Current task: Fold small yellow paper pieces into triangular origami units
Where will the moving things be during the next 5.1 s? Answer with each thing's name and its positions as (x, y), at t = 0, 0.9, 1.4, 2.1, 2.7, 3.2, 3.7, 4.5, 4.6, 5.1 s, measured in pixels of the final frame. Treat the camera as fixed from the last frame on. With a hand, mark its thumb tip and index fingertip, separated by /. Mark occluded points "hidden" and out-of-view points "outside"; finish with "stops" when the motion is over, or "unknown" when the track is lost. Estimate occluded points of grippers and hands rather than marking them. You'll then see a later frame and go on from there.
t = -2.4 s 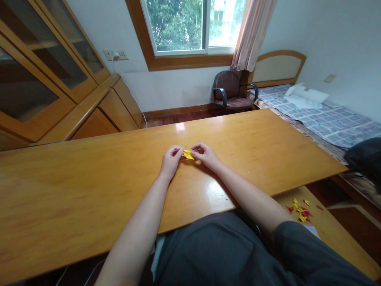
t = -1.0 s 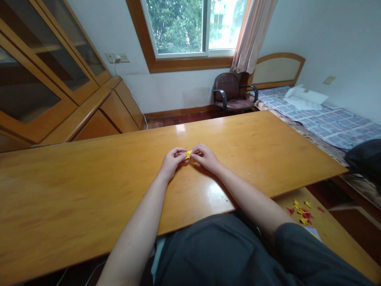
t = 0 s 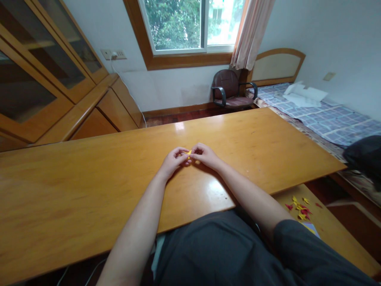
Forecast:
right hand: (189, 156)/(193, 155) (191, 153)/(193, 150) (191, 153)/(192, 152) (191, 153)/(193, 152) (190, 153)/(192, 151) (190, 152)/(191, 152) (191, 153)/(192, 156) (191, 156)/(191, 155) (192, 154)/(190, 155) (193, 149)/(192, 149)

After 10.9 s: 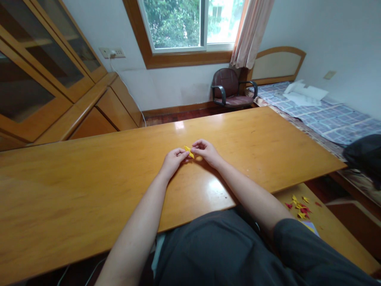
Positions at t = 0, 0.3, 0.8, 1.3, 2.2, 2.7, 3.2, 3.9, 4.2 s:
left hand: (190, 152)/(189, 155) (189, 151)/(189, 155) (187, 151)/(186, 152) (187, 151)/(185, 150) (186, 149)/(185, 150) (184, 148)/(182, 149) (186, 150)/(184, 151) stops
right hand: (191, 151)/(194, 146) (191, 151)/(194, 146) (188, 153)/(191, 154) (190, 151)/(191, 154) (189, 150)/(192, 154) (190, 149)/(193, 153) (190, 150)/(192, 152) stops

